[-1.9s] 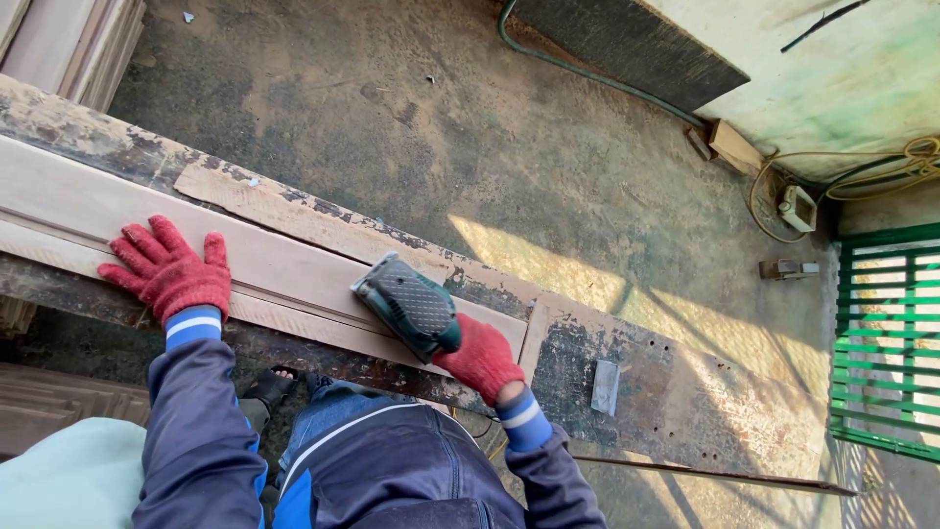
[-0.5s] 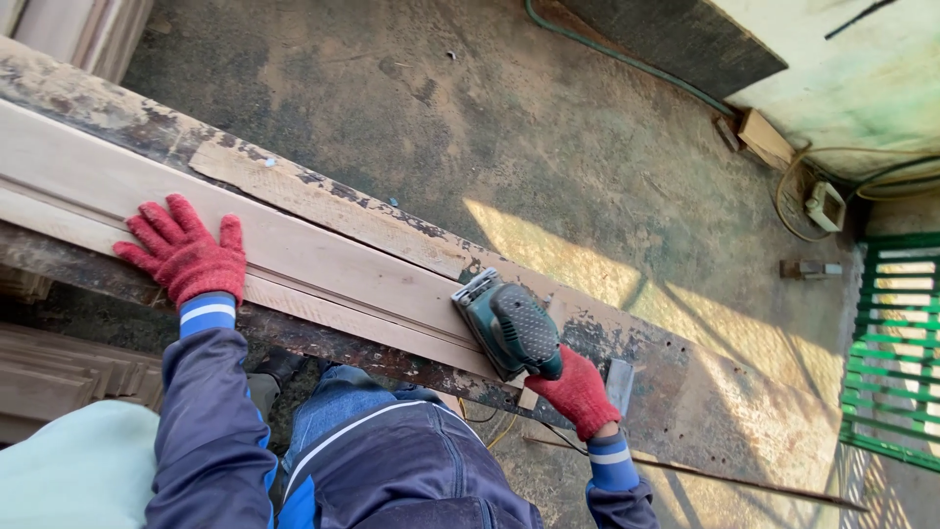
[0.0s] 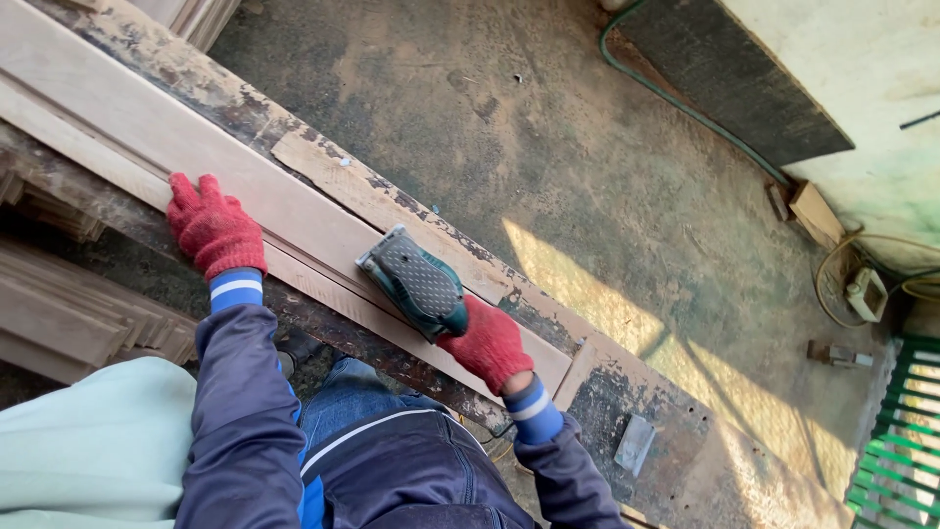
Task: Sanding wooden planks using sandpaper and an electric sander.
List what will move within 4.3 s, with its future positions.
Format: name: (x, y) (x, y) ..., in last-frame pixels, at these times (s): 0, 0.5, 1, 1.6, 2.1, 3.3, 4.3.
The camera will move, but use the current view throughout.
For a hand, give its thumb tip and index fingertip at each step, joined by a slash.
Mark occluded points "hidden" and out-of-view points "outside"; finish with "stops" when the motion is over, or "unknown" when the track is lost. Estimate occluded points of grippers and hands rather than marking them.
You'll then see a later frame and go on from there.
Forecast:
teal electric sander: (414, 284) (319, 219) (395, 261) (549, 369) (553, 374) (448, 301) (705, 494)
left hand: (229, 200)/(214, 181) (201, 211)/(196, 183) (217, 222)/(200, 180) (224, 232)/(198, 188) (440, 295)/(427, 258) (191, 207)/(182, 178) (428, 307)/(412, 257)
right hand: (433, 336)/(446, 316) (335, 275)/(358, 253) (389, 311)/(420, 295) (550, 432)/(569, 423) (559, 438)/(579, 434) (402, 343)/(439, 350) (704, 526)/outside

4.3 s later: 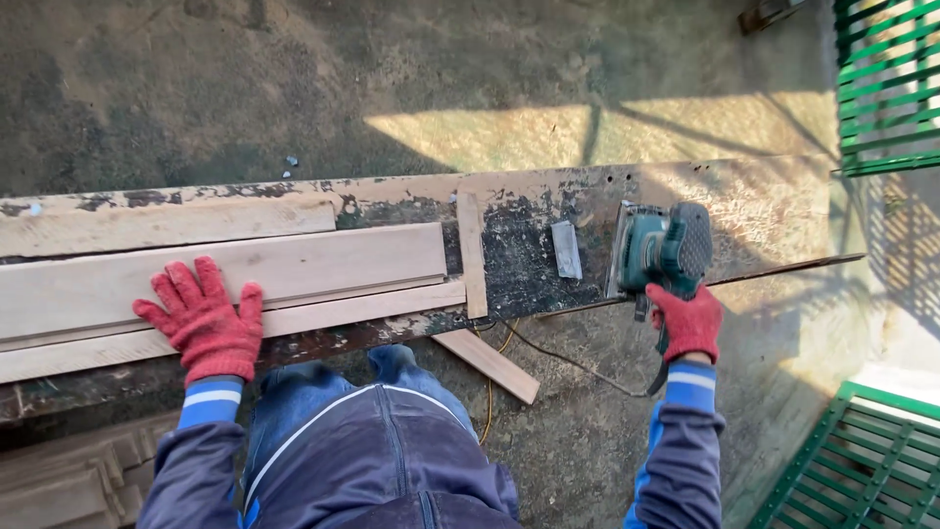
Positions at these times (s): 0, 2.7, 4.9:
thin wooden slat: (483, 363) (480, 409) (755, 294)
right hand: (654, 291)/(665, 294) (486, 422)/(489, 425) (788, 283)/(827, 285)

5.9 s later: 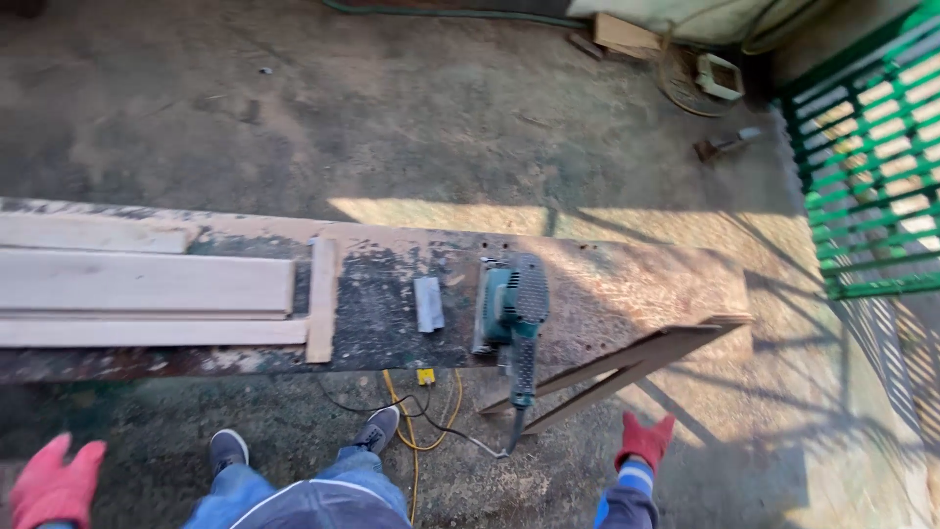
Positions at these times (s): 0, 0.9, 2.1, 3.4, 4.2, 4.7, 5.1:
folded gray sandpaper: (429, 304) (429, 304) outside (116, 302) outside outside (295, 300)
left hand: (99, 441)/(61, 434) outside outside outside outside outside outside
right hand: (623, 413)/(666, 414) (343, 297)/(368, 282) outside outside outside outside (155, 274)/(207, 263)

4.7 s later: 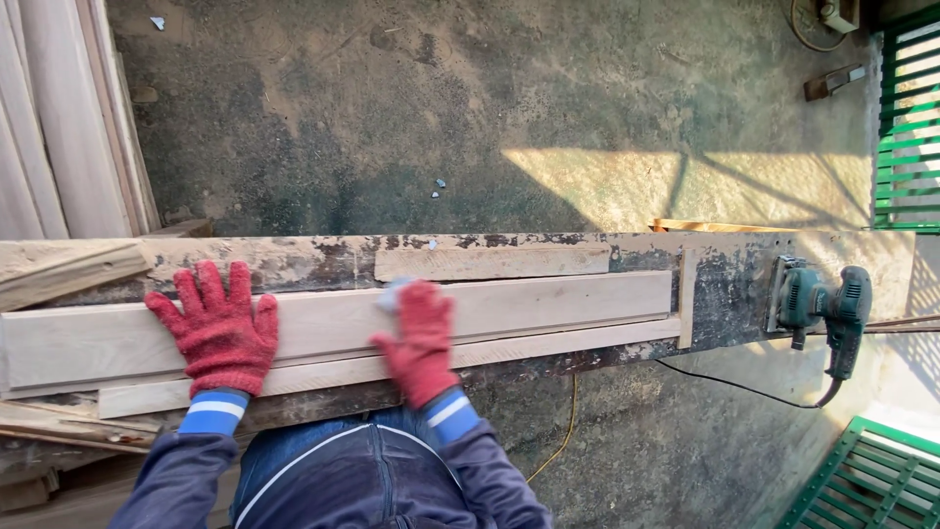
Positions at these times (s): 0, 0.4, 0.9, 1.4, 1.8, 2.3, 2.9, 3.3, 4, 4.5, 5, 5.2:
folded gray sandpaper: (398, 297) (628, 290) (636, 279) (643, 298) (578, 304) (581, 303) (677, 299) (671, 299) (597, 300) (487, 312) (436, 312) (185, 336)
left hand: (273, 301)/(238, 258) (299, 292)/(273, 260) (426, 281)/(390, 247) (421, 282)/(386, 252) (424, 283)/(388, 251) (420, 284)/(381, 252) (418, 283)/(378, 252) (419, 282)/(379, 251) (417, 283)/(379, 251) (418, 279)/(389, 245) (14, 379)/outside (32, 379)/outside
right hand: (388, 340)/(412, 291) (597, 293)/(624, 281) (614, 294)/(639, 268) (620, 319)/(631, 291) (571, 331)/(575, 294) (575, 322)/(583, 287) (652, 308)/(678, 297) (643, 307)/(669, 302) (584, 322)/(597, 290) (490, 351)/(497, 300) (426, 356)/(435, 305) (193, 403)/(191, 327)

